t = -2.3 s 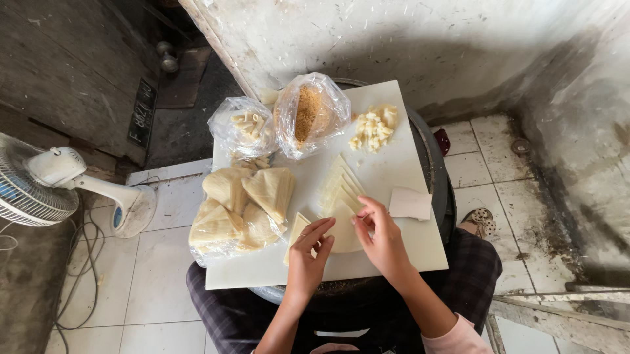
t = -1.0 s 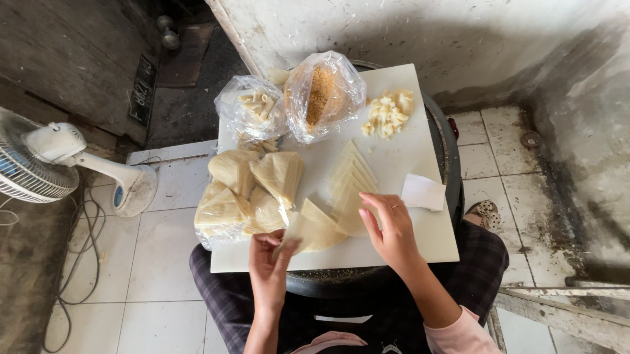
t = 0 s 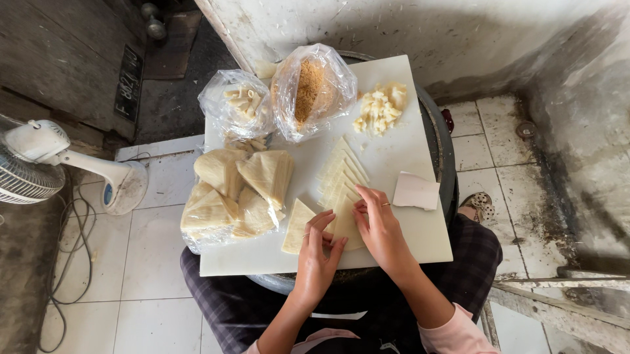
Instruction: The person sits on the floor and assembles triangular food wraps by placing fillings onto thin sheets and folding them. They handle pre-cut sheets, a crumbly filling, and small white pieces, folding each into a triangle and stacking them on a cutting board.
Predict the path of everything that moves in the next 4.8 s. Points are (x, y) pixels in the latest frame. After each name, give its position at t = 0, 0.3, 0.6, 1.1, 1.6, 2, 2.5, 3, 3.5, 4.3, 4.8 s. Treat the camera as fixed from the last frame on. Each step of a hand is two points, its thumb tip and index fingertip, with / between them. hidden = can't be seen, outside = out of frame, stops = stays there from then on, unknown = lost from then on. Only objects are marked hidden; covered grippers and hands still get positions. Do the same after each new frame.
small stack of triangular wrappers: (298, 226) (298, 226) (298, 226) (296, 235) (336, 231) (338, 238) (336, 244) (312, 229) (310, 235) (292, 236) (292, 236)
thin triangular wrapper sheet: hidden hidden hidden hidden hidden (339, 216) (333, 218) (333, 272) (347, 240) (333, 247) (333, 247)
left hand: (344, 240)/(332, 215) (344, 243)/(327, 223) (298, 237)/(275, 231) (288, 241)/(277, 243) (332, 242)/(311, 200) (318, 229)/(315, 204) (323, 234)/(315, 211) (288, 228)/(288, 221) (297, 223)/(293, 218) (301, 279)/(298, 265) outside
right hand: (356, 211)/(358, 185) (355, 212)/(356, 186) (350, 214)/(352, 192) (347, 220)/(345, 203) (348, 222)/(352, 208) (349, 230)/(345, 225) (348, 227)/(347, 211) (358, 276)/(354, 275) (373, 216)/(378, 194) (376, 221)/(393, 198) (393, 212)/(411, 195)

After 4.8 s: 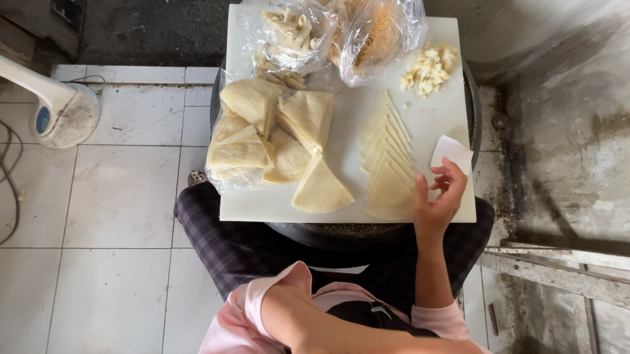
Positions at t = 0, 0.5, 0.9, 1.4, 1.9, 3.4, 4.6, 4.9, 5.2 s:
small pale food piece: hidden hidden hidden hidden hidden (399, 157) (387, 169) (384, 156) (384, 148)
left hand: (382, 307)/(432, 285) (383, 218)/(377, 193) (391, 224)/(383, 191) (395, 222)/(382, 193) (395, 222)/(384, 194) (393, 220)/(386, 192) (388, 214)/(387, 192) stops
right hand: (418, 177)/(443, 161) (429, 183)/(454, 173) (448, 168)/(465, 156) (432, 108)/(420, 89) (439, 82)/(418, 67) (429, 166)/(409, 157) (444, 161)/(390, 169) (443, 151)/(388, 155) (437, 146)/(387, 145)

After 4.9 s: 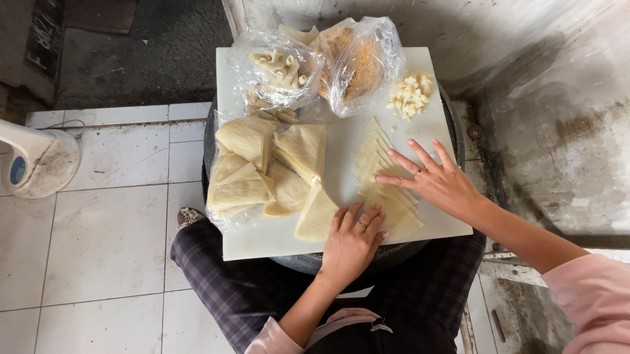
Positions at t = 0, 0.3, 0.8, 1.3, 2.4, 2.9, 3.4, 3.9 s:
small pale food piece: (374, 178) (373, 171) (372, 161) (371, 161) hidden hidden hidden hidden
left hand: (385, 233)/(381, 213) (385, 234)/(381, 214) (387, 237)/(381, 213) (371, 198)/(361, 169) (370, 198)/(361, 167) (382, 208)/(361, 167) stops
right hand: (427, 170)/(378, 177) (421, 165)/(376, 168) (422, 158)/(375, 159) (425, 158)/(376, 158) (417, 196)/(381, 190) (425, 186)/(379, 188) (412, 158)/(366, 156) (414, 135)/(367, 132)

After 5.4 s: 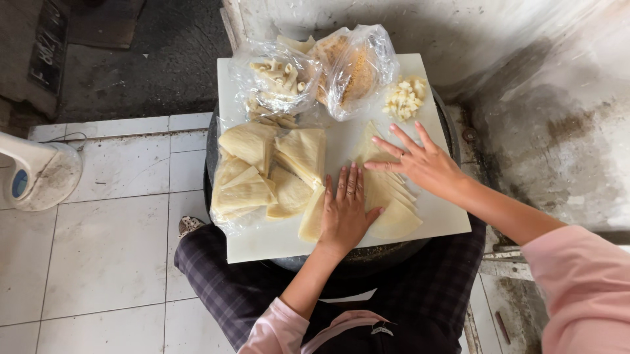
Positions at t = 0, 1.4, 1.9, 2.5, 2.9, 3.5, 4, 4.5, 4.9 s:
right hand: (412, 156)/(365, 163) (379, 160)/(361, 136) (366, 166)/(333, 146) (401, 163)/(378, 157) (384, 160)/(379, 145) (375, 191)/(387, 145) (400, 181)/(400, 143) (389, 242)/(404, 189) (399, 232)/(417, 183)

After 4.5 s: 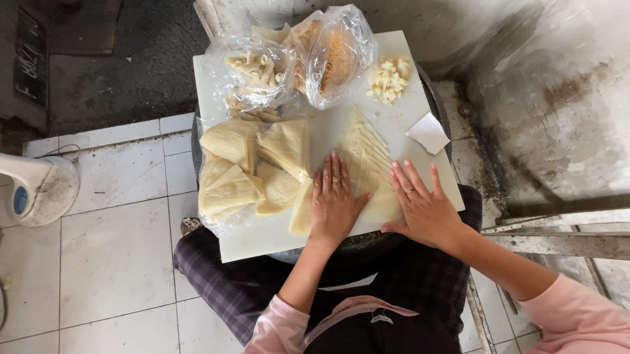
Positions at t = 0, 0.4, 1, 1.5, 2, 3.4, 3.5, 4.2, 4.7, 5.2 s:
small stack of triangular wrappers: (301, 210) (301, 210) (301, 210) (301, 210) (301, 210) (301, 210) (301, 210) (309, 211) (276, 218) (276, 218)
thin triangular wrapper sheet: (382, 205) (382, 205) (382, 205) (382, 205) (382, 205) (386, 189) (372, 188) (359, 206) stops
left hand: (370, 193)/(339, 159) (371, 194)/(340, 159) (372, 193)/(340, 158) (374, 194)/(342, 159) (374, 193)/(344, 159) (323, 193)/(333, 171) (319, 199)/(322, 183) (297, 217)/(281, 213) (343, 238)/(344, 225) (294, 224)/(277, 220)
right hand: (382, 229)/(394, 174) (391, 219)/(407, 167) (381, 201)/(408, 165) (421, 223)/(408, 190) (433, 223)/(416, 190) (400, 187)/(397, 177) (379, 214)/(364, 201) (376, 206)/(372, 199) (377, 202)/(361, 175) (380, 189)/(377, 177)

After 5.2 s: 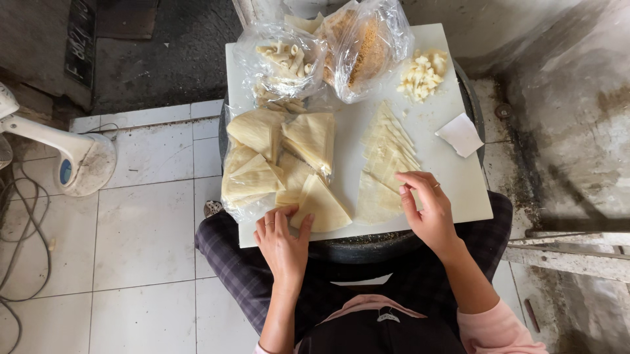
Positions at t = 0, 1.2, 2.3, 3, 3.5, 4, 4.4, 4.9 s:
thin triangular wrapper sheet: (376, 201) (376, 201) (376, 201) (376, 201) (376, 201) (372, 213) (367, 213) (362, 208)
white paper scoop card: (460, 135) (397, 57) (404, 76) (399, 198) (401, 204) (434, 170) stops
scoop of orange crumbly filling: hidden hidden (381, 83) (382, 203) (375, 209) (365, 221) (365, 221) hidden
left hand: (311, 216)/(294, 211) (359, 217)/(346, 212) (363, 215)/(352, 211) (362, 216)/(354, 218) (360, 218)/(353, 216) (351, 232)/(344, 221) (356, 241)/(349, 222) (352, 234)/(350, 217)
right hand: (400, 187)/(399, 174) (416, 59)/(416, 56) (420, 83)/(423, 79) (418, 197)/(415, 195) (427, 207)/(424, 201) (441, 181)/(455, 172) (382, 223)/(390, 216) (361, 246)/(360, 222)

